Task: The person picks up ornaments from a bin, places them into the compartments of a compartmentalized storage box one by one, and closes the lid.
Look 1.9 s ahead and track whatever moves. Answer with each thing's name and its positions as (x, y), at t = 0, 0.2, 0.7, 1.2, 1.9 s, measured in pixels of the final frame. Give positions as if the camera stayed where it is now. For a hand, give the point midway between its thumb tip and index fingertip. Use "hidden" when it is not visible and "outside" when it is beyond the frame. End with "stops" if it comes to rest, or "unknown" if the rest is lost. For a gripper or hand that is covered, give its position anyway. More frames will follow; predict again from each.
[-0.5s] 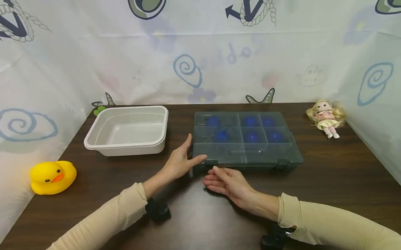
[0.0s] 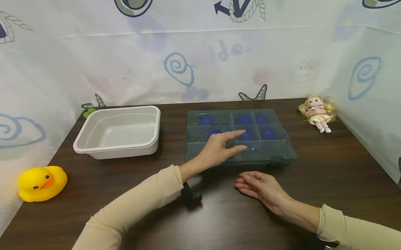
left hand: (238, 139) (261, 148) (264, 154) stops
right hand: (235, 176) (255, 173) (271, 167) stops

